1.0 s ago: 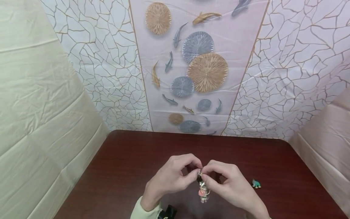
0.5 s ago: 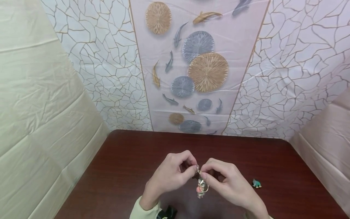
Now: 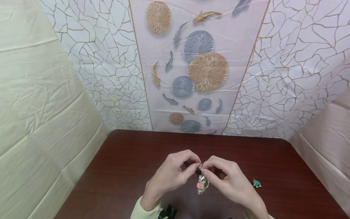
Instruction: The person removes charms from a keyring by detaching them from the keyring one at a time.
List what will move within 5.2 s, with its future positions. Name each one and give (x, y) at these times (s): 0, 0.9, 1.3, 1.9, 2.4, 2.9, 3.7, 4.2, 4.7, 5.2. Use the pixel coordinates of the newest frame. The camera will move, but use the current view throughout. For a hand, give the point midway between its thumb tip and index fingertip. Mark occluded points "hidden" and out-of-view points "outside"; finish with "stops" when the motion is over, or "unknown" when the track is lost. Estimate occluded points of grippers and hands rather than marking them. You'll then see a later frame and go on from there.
left hand: (203, 164) (204, 166) (202, 167) (195, 168) (201, 165) (196, 167) (199, 167) stops

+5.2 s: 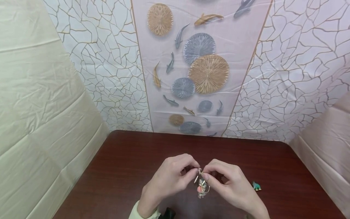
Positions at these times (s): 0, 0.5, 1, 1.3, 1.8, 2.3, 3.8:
gold keyring with pink and white figurine: (202, 187) (203, 187) (202, 185) (201, 183) (197, 179) (198, 181) (246, 185)
small dark metal charm: (196, 179) (197, 178) (195, 174) (196, 173) (194, 169) (195, 166) (158, 179)
left hand: (200, 169) (199, 170) (197, 168) (196, 166) (195, 163) (196, 161) (161, 172)
right hand: (206, 176) (206, 176) (205, 174) (205, 172) (202, 169) (204, 172) (246, 174)

